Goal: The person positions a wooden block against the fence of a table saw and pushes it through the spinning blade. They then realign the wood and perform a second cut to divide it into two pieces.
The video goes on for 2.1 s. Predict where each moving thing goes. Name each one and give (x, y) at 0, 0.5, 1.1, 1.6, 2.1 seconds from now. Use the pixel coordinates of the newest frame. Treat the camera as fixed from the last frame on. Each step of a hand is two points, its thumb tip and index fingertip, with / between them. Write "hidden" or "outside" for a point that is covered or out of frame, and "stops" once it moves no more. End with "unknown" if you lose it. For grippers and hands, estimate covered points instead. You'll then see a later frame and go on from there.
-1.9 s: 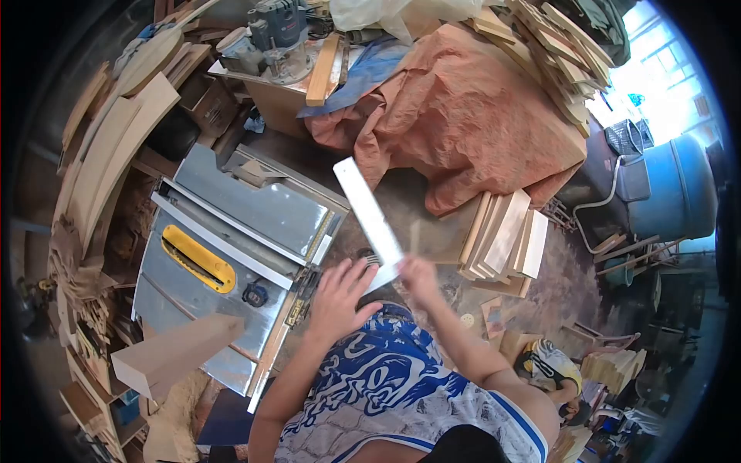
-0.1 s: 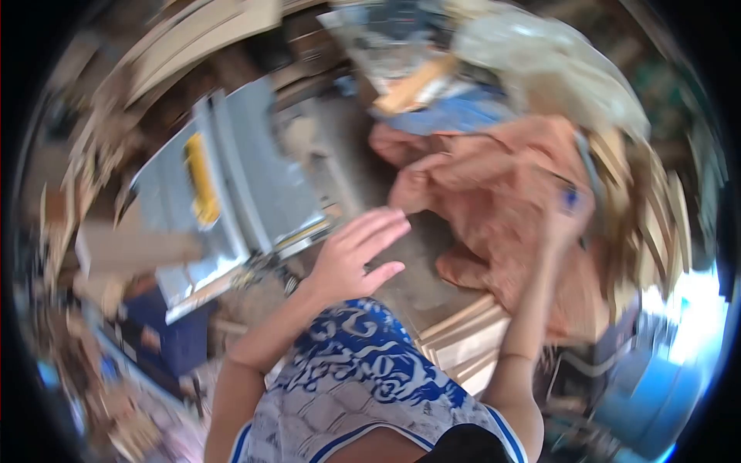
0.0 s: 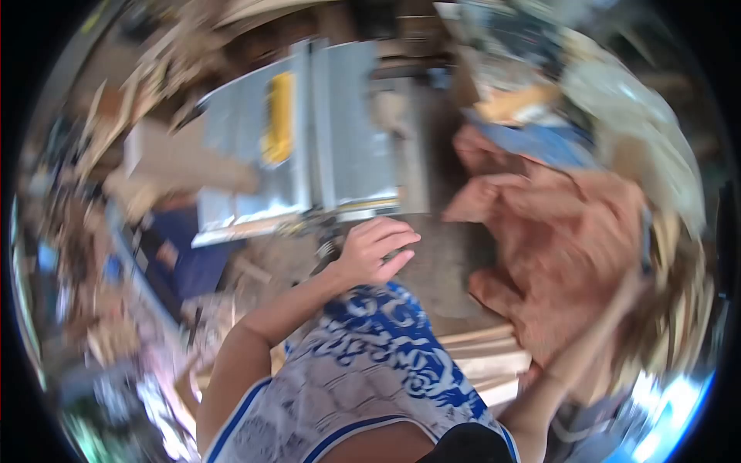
wooden block: (185, 162) (185, 162) (191, 134) (260, 216) (285, 182)
left hand: (405, 257)/(410, 235) (198, 199)/(177, 176) (171, 179)/(156, 136) (213, 208)/(225, 181) (273, 194)/(271, 169)
right hand: (641, 255)/(651, 257) (636, 250)/(646, 255) (196, 158)/(198, 129) (233, 247)/(260, 227) (270, 221)/(284, 206)

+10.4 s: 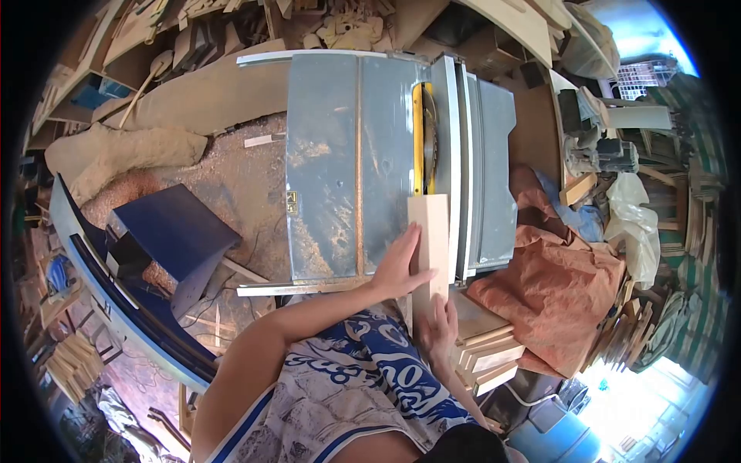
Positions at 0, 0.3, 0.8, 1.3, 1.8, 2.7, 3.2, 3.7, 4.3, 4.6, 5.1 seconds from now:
wooden block: (430, 257) (413, 192) (422, 160) (425, 169) (423, 167) (429, 165) (427, 169) (412, 161) (423, 164) stops
table saw rip fence: (462, 168) (462, 168) (462, 168) (462, 168) (462, 168) (457, 177) (451, 179) (451, 180) (451, 176) (451, 175) (447, 182)
left hand: (431, 268)/(412, 221) (414, 237)/(397, 202) (425, 152)/(417, 138) (430, 159)/(427, 157) (424, 156)/(425, 154) (434, 157)/(427, 136) (435, 151)/(433, 148) (420, 144)/(412, 135) (428, 147)/(421, 142) (427, 147)/(422, 143) (429, 147)/(418, 138)
right hand: (426, 310)/(440, 290) (413, 264)/(423, 242) (394, 305)/(391, 302) (392, 282)/(390, 281) (398, 283)/(396, 279) (464, 258)/(482, 239) (467, 260)/(480, 241) (476, 263)/(487, 246) (475, 261)/(483, 246) (476, 261)/(482, 247) (494, 279)/(497, 272)

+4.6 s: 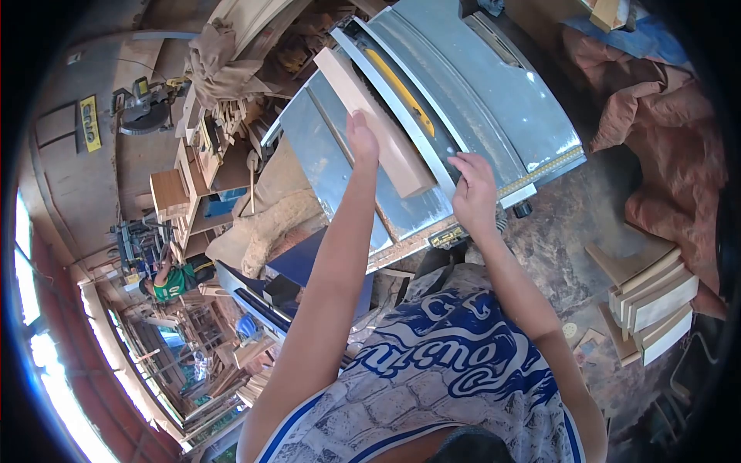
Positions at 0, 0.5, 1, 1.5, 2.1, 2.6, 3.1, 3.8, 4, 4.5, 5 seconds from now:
right hand: (466, 177)/(453, 157) (535, 187)/(536, 174) (458, 230)/(461, 219) (450, 234)/(450, 222) (446, 228)/(452, 213) unknown

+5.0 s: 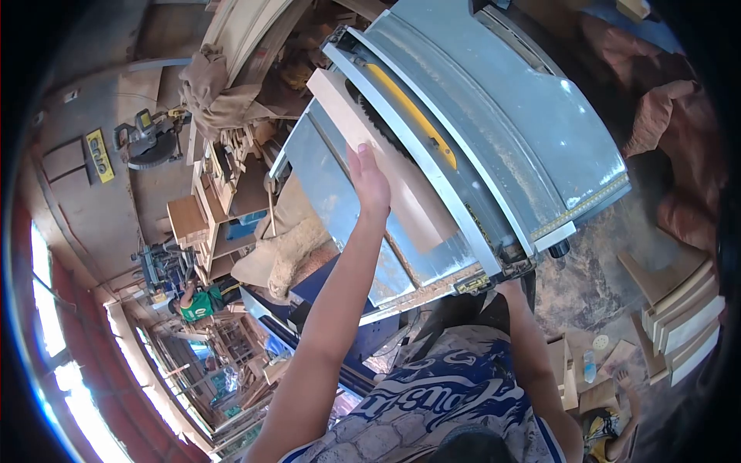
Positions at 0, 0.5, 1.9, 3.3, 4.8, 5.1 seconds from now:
right hand: (483, 266)/(481, 251) (479, 253)/(481, 236) (483, 267)/(485, 250) (487, 259)/(491, 245) (486, 264)/(490, 251) (479, 272)/(483, 258)

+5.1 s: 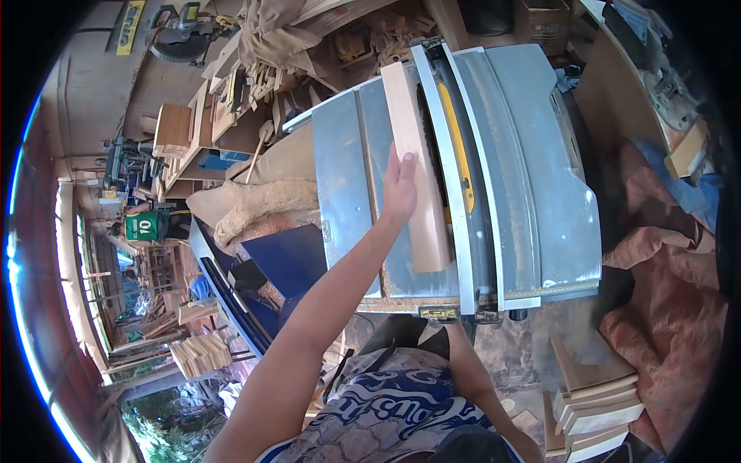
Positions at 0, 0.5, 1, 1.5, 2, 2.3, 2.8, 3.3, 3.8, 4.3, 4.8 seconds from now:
wooden block: (416, 164) (413, 165) (405, 234) (423, 351) (433, 357) (430, 352) (422, 340) (417, 324) (414, 309) (412, 296) (410, 287)
left hand: (409, 150)/(402, 132) (407, 149)/(393, 138) (422, 269)/(408, 235) (414, 337)/(423, 337) (399, 272)/(414, 263) (400, 280)/(416, 272) (416, 351)/(420, 309) (419, 349)/(415, 302) (421, 330)/(410, 283) (417, 318)/(407, 271) (418, 301)/(409, 256)
right hand: (438, 304)/(444, 293) (426, 311)/(421, 304) (415, 336)/(420, 304) (428, 423)/(433, 407) (428, 419)/(430, 404) (425, 419)/(428, 400) (422, 409)/(424, 388) (422, 400)/(423, 377) (422, 388)/(422, 363) (422, 376)/(421, 351) (418, 367)/(418, 340)

